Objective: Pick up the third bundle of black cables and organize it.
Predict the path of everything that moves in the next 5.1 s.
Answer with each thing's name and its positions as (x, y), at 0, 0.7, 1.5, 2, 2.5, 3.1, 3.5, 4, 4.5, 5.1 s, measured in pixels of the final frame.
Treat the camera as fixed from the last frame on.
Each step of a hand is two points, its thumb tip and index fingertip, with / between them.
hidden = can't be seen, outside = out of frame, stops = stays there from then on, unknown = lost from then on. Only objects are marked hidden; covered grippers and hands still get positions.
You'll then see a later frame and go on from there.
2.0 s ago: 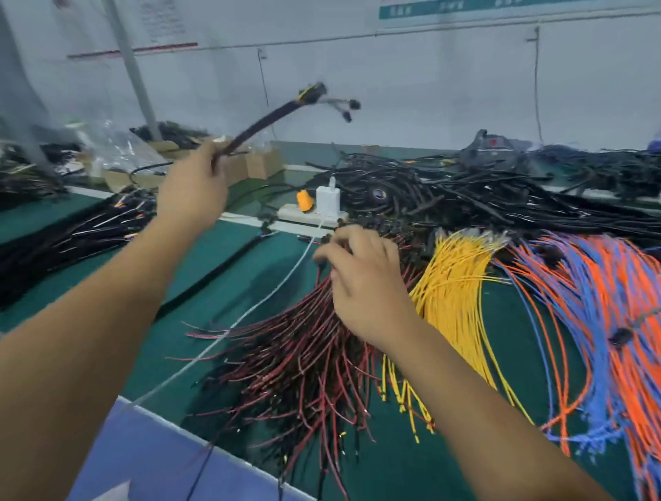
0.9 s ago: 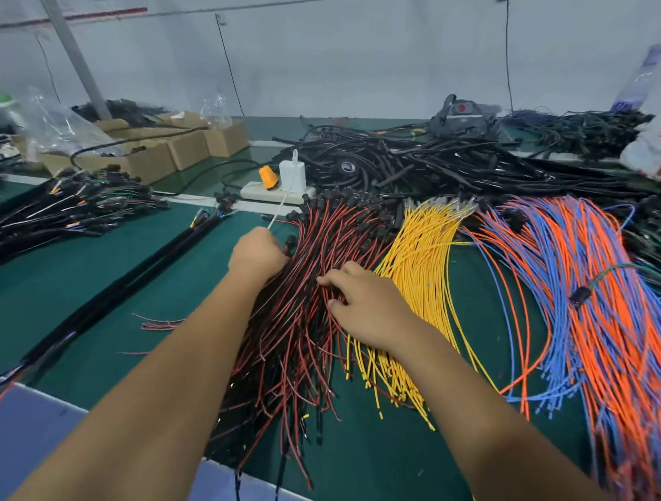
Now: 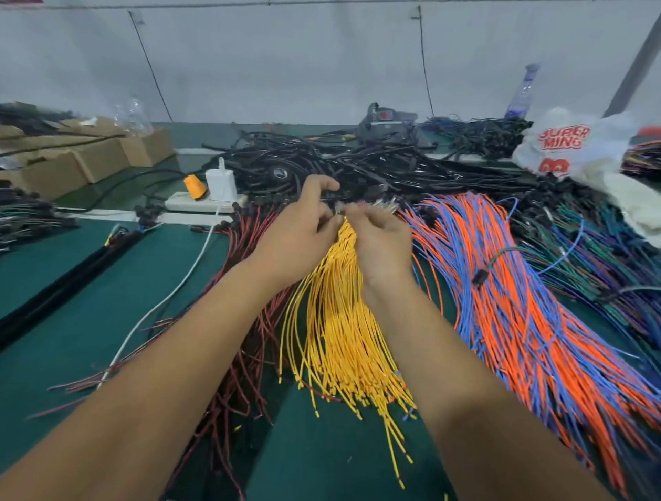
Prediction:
bunch of multicolored wires with connectors: (346, 215) (434, 331) (415, 257) (373, 246) (387, 240) (280, 228) (326, 260) (378, 297) (378, 304) (377, 307)
left hand: (340, 215)/(341, 191) (375, 231)/(374, 246) (348, 222)/(349, 224) (369, 234)/(381, 233) (379, 200)/(389, 199) (320, 96)/(324, 105) unknown
right hand: (347, 209)/(336, 221) (418, 250)/(406, 252) (405, 244)/(390, 250) (388, 260)/(378, 232) (370, 255)/(386, 226) (351, 272)/(342, 275) (437, 236)/(426, 227) (453, 248)/(447, 246) (456, 248)/(452, 244) (461, 223)/(456, 237)

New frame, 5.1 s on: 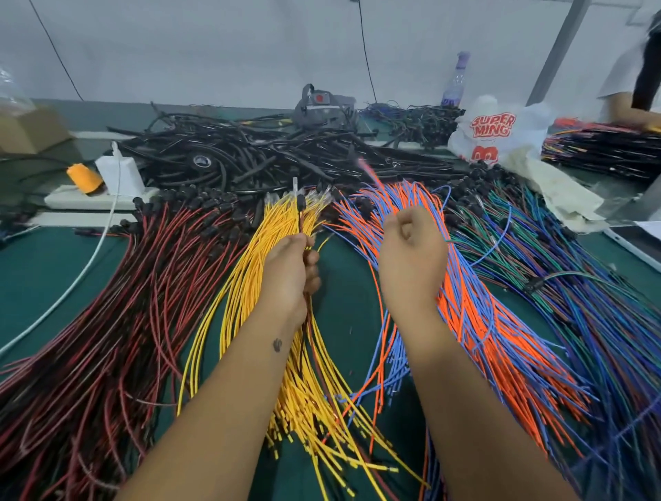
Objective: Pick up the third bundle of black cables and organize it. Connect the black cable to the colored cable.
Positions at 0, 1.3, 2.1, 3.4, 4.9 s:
bunch of multicolored wires with connectors: (308, 315) (330, 306) (318, 298) (426, 321) (437, 364)
left hand: (301, 237)/(314, 244) (347, 254)/(366, 264) (314, 225)/(326, 236) (423, 218)/(440, 234) (449, 248)/(467, 270)
right hand: (394, 216)/(389, 232) (363, 235)/(370, 254) (323, 244)/(319, 233) (463, 264)/(478, 292) (567, 274)/(618, 293)

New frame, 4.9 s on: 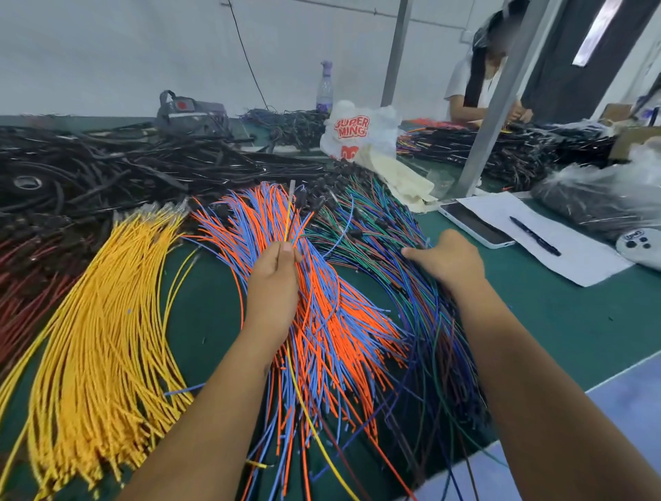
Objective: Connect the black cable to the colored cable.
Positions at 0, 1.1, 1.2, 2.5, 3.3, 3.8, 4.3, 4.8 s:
bunch of multicolored wires with connectors: (288, 351) (80, 341) (76, 337) (152, 329) (154, 342) (168, 333) (160, 345) (159, 344)
left hand: (287, 243)/(305, 260) (128, 237)/(123, 247) (93, 231)/(96, 244) (132, 250)/(150, 251) (146, 254)/(154, 269) (166, 260)/(188, 263) (175, 263)/(196, 281) (180, 268)/(200, 285)
right hand: (400, 249)/(434, 257) (210, 204)/(189, 198) (183, 211)/(168, 202) (149, 271)/(147, 241) (157, 269)/(174, 264) (194, 241)/(197, 246) (194, 230)/(203, 242) (216, 227)/(210, 250)

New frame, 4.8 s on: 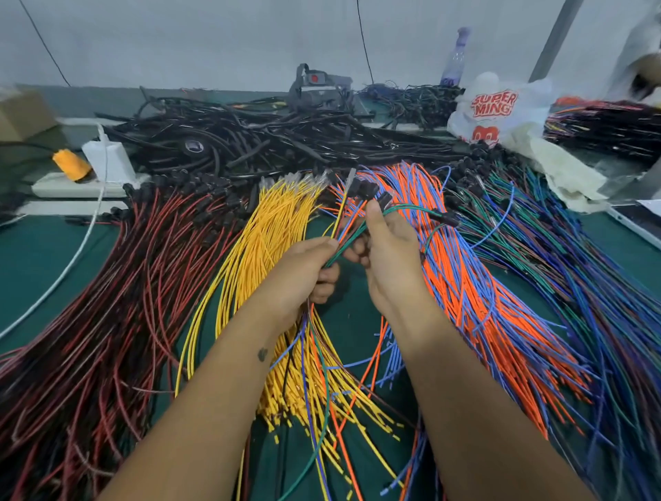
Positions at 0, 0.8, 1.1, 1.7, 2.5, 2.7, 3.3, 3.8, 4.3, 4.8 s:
bunch of multicolored wires with connectors: (309, 310) (309, 313) (309, 313) (308, 313) (309, 320) (305, 309) (355, 187) (396, 214) (414, 208) (441, 208)
left hand: (334, 240)/(354, 260) (333, 239)/(346, 261) (335, 238)/(353, 262) (333, 237)/(348, 258) (337, 237)/(344, 264) (340, 238)/(348, 257) (288, 206)/(272, 226) (337, 247)/(331, 252) (337, 249)/(321, 263) (306, 230)/(319, 226)
right hand: (370, 203)/(364, 226) (350, 212)/(338, 223) (352, 213)/(347, 236) (348, 215)/(345, 232) (341, 219)/(340, 248) (351, 211)/(348, 238) (440, 184)/(443, 187) (337, 234)/(339, 251) (339, 229)/(340, 246) (375, 213)/(367, 222)

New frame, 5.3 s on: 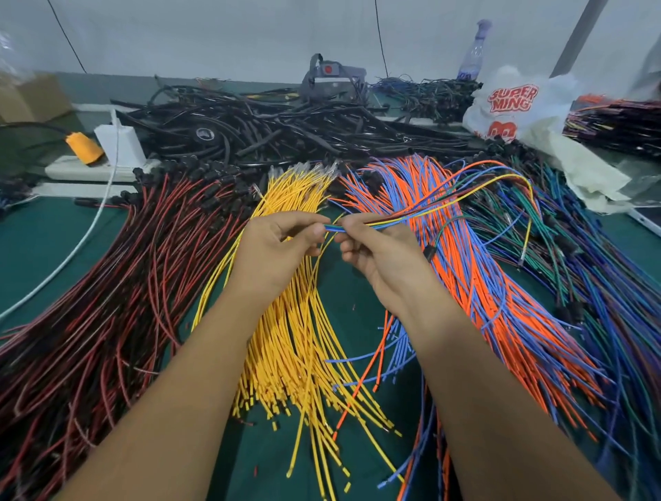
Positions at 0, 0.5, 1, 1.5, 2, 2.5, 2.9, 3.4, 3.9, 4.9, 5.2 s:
bunch of multicolored wires with connectors: (449, 198) (441, 197) (426, 200) (449, 200) (467, 198) (468, 199) (463, 198) (456, 198) (459, 199) (452, 202) (452, 203)
black sleeve tube: hidden hidden hidden hidden hidden hidden (306, 105) (202, 212) (210, 212) (222, 207) (225, 203)
left hand: (321, 226)/(329, 214) (243, 190)/(291, 182) (255, 185)/(298, 176) (320, 217)/(324, 213) (329, 195)/(333, 189) (338, 136)/(340, 144) (329, 159)/(311, 139) (288, 201)/(284, 198) (303, 201)/(303, 205) (303, 199)/(309, 204) (300, 195)/(310, 203)
right hand: (344, 220)/(339, 223) (331, 222)/(326, 223) (319, 230)/(313, 229) (343, 214)/(338, 215) (362, 210)/(358, 211) (355, 214)/(353, 215) (353, 217)/(349, 219) (351, 214)/(348, 217) (360, 209)/(355, 209) (356, 211)/(350, 212) (355, 210)/(348, 211)

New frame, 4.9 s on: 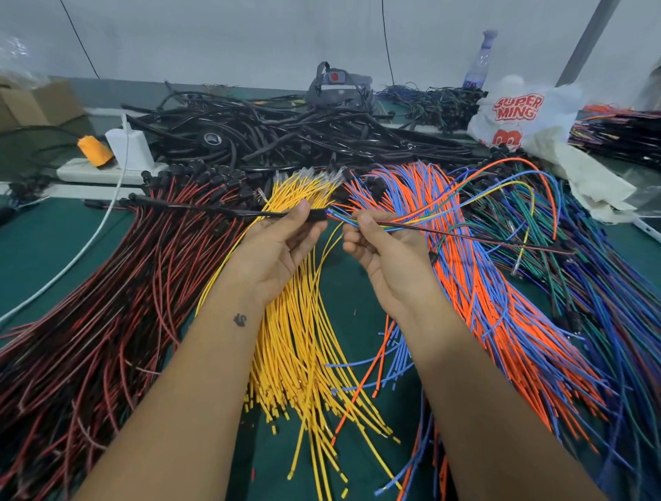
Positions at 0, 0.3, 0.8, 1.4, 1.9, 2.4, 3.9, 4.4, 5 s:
bunch of multicolored wires with connectors: (454, 210) (454, 210) (455, 207) (457, 206) (449, 202) (451, 203) (468, 206) stops
black sleeve tube: (227, 211) (230, 207) (229, 206) (211, 214) (302, 191) (295, 185) (223, 221) (229, 218) (208, 247)
left hand: (307, 204)/(312, 209) (304, 201)/(314, 209) (299, 196)/(304, 209) (318, 214)/(315, 212) (301, 201)/(325, 219) (327, 220)/(327, 225) (318, 217)/(319, 209) (322, 213)/(326, 215) (326, 220)/(322, 208)

